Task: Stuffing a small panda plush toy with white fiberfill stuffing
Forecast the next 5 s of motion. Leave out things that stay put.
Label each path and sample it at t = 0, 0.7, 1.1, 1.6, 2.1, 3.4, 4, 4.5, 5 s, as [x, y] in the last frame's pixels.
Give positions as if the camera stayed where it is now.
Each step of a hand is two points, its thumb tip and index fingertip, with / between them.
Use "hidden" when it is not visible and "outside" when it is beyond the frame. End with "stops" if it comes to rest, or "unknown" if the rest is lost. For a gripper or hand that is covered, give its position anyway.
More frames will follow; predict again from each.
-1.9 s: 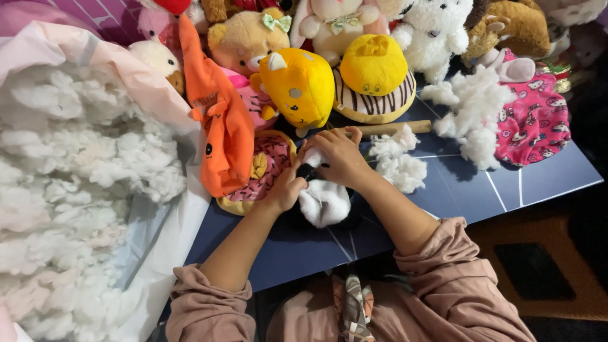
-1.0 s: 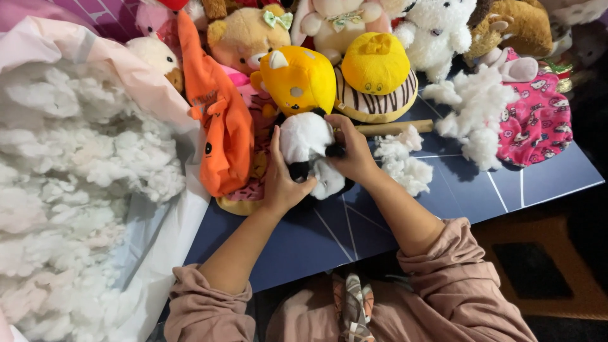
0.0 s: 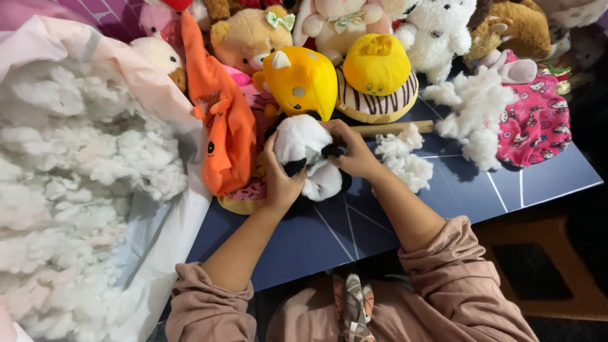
black and white panda plush: [310, 159] [318, 163] [312, 160] [322, 159] [306, 172] [307, 174] [309, 181] [306, 173] [306, 175]
left hand: [304, 167]/[276, 131] [317, 176]/[292, 135] [303, 165]/[279, 131] [323, 183]/[270, 139] [294, 165]/[275, 126] [312, 160]/[286, 162] [314, 175]/[304, 164] [302, 143]/[295, 161] [305, 160]/[291, 167]
right hand: [324, 151]/[317, 124] [330, 151]/[329, 123] [323, 160]/[318, 125] [331, 142]/[335, 115] [327, 160]/[309, 126] [327, 164]/[318, 147] [319, 173]/[308, 142] [300, 171]/[299, 131] [305, 165]/[301, 134]

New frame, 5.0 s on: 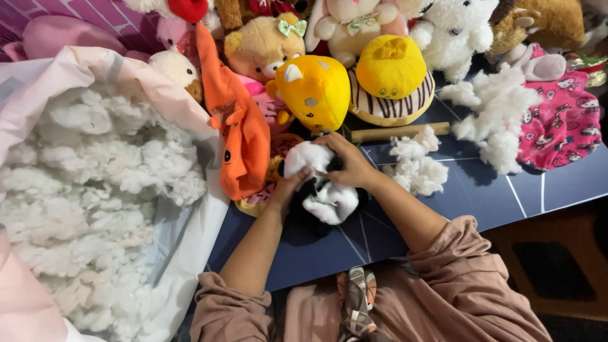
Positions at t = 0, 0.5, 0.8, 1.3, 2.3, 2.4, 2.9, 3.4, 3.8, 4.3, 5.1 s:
black and white panda plush: [318, 181] [317, 183] [311, 181] [308, 178] [310, 174] [306, 172] [307, 171] [310, 168] [305, 170] [304, 171] [297, 164]
left hand: [317, 167]/[303, 171] [327, 176]/[309, 170] [306, 160]/[301, 164] [320, 164]/[298, 174] [313, 165]/[292, 150] [307, 164]/[290, 151] [312, 166]/[289, 153] [302, 166]/[277, 149] [294, 160]/[281, 147] [292, 151]/[284, 147] [281, 157]/[269, 145]
right hand: [317, 172]/[313, 143] [321, 179]/[317, 148] [321, 173]/[309, 145] [312, 178]/[300, 140] [318, 169]/[305, 130] [323, 160]/[312, 130] [324, 162]/[312, 136] [331, 158]/[323, 138] [317, 164]/[314, 152] [311, 179]/[305, 136] [314, 181]/[317, 183]

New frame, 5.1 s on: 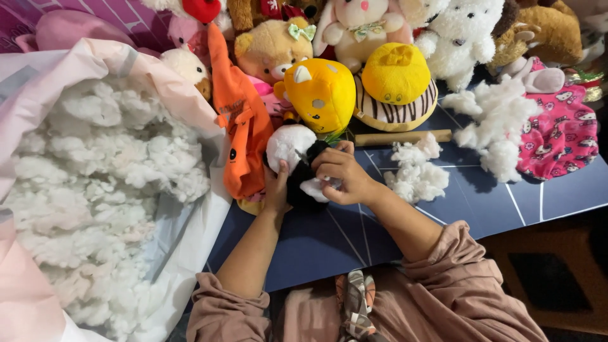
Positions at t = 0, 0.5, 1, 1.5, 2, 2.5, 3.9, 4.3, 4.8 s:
left hand: [286, 157]/[274, 146] [289, 162]/[277, 149] [287, 158]/[283, 147] [295, 160]/[278, 147] [309, 155]/[288, 150] [291, 151]/[277, 147] [304, 167]/[291, 154] [300, 163]/[282, 150] [296, 153]/[279, 146]
right hand: [318, 182]/[321, 184] [302, 190]/[308, 181] [299, 188]/[309, 181] [301, 188]/[311, 176] [305, 188]/[310, 166] [302, 185]/[308, 162] [308, 188]/[312, 183] [309, 183]/[316, 180] [382, 134]/[395, 109]

